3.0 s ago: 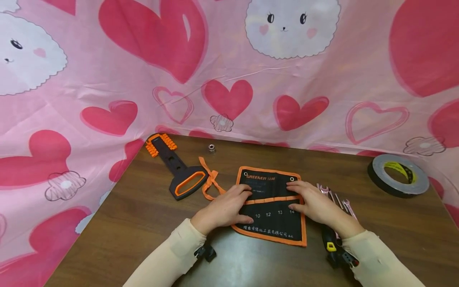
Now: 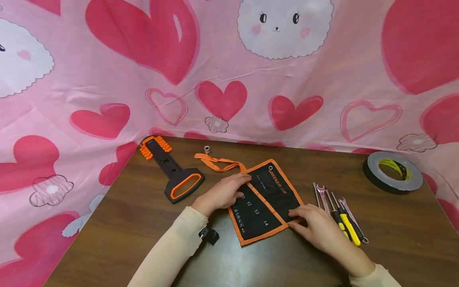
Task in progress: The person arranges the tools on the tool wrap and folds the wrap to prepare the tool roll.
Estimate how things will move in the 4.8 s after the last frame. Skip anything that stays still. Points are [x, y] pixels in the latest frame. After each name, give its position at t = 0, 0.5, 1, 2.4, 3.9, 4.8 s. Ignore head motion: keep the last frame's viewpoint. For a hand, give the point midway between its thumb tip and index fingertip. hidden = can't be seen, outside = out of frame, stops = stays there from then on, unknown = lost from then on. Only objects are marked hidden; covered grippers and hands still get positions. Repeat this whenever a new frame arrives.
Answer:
left hand: [249, 188] [245, 190] [244, 210] [243, 205] [246, 199] [246, 198]
right hand: [288, 223] [288, 206] [282, 195] [282, 200] [285, 209] [285, 211]

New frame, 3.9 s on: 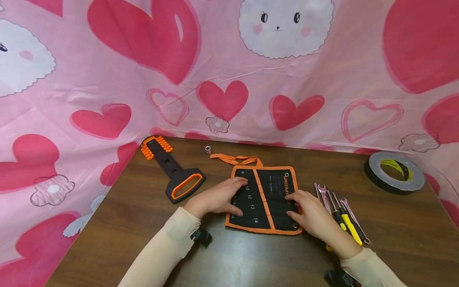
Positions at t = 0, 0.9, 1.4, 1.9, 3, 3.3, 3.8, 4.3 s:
right hand: [286, 209] [286, 211] [286, 210] [296, 209] [324, 223] [328, 226] [336, 232] [337, 233]

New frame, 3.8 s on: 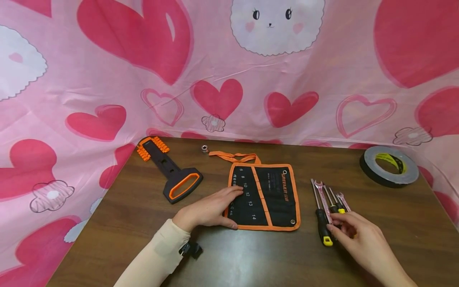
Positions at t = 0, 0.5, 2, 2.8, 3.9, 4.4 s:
black-handled flathead screwdriver: [320, 214] [320, 214] [320, 210] [320, 205] [315, 205] [315, 205]

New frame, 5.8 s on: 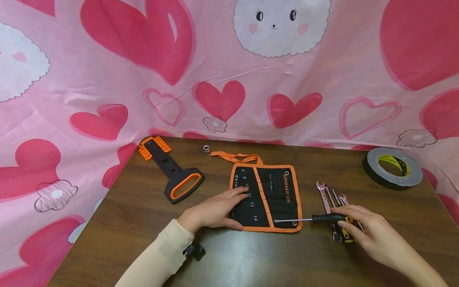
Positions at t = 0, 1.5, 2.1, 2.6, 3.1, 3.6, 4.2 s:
black-handled flathead screwdriver: [316, 218] [299, 219] [296, 220] [294, 220] [292, 220] [290, 220] [288, 220]
right hand: [337, 221] [319, 222] [315, 223] [313, 224] [311, 223] [309, 224] [307, 223]

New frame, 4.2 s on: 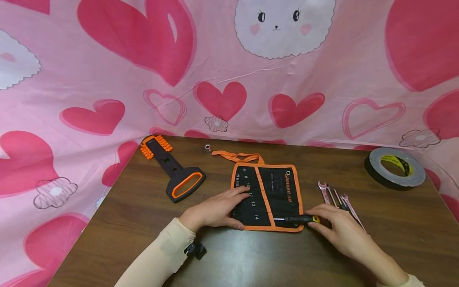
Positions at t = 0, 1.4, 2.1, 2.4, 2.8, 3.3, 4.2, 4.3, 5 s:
black-handled flathead screwdriver: [289, 219] [281, 219] stops
right hand: [308, 223] [296, 224] [291, 221] [288, 223] stops

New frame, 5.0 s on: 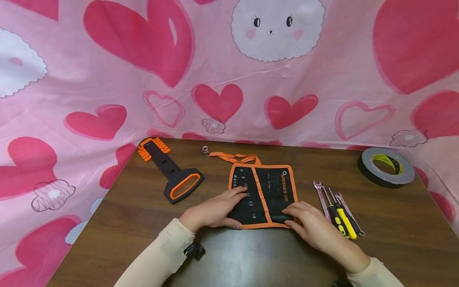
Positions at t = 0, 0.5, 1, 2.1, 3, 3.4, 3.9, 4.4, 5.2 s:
large silver combination wrench: [324, 208] [324, 208] [324, 208] [324, 208] [326, 206] [324, 206] [324, 204] [326, 201] [320, 191]
right hand: [283, 222] [297, 220] [315, 216] [327, 206] [323, 209] [321, 209] [321, 206] [323, 203] [321, 196]

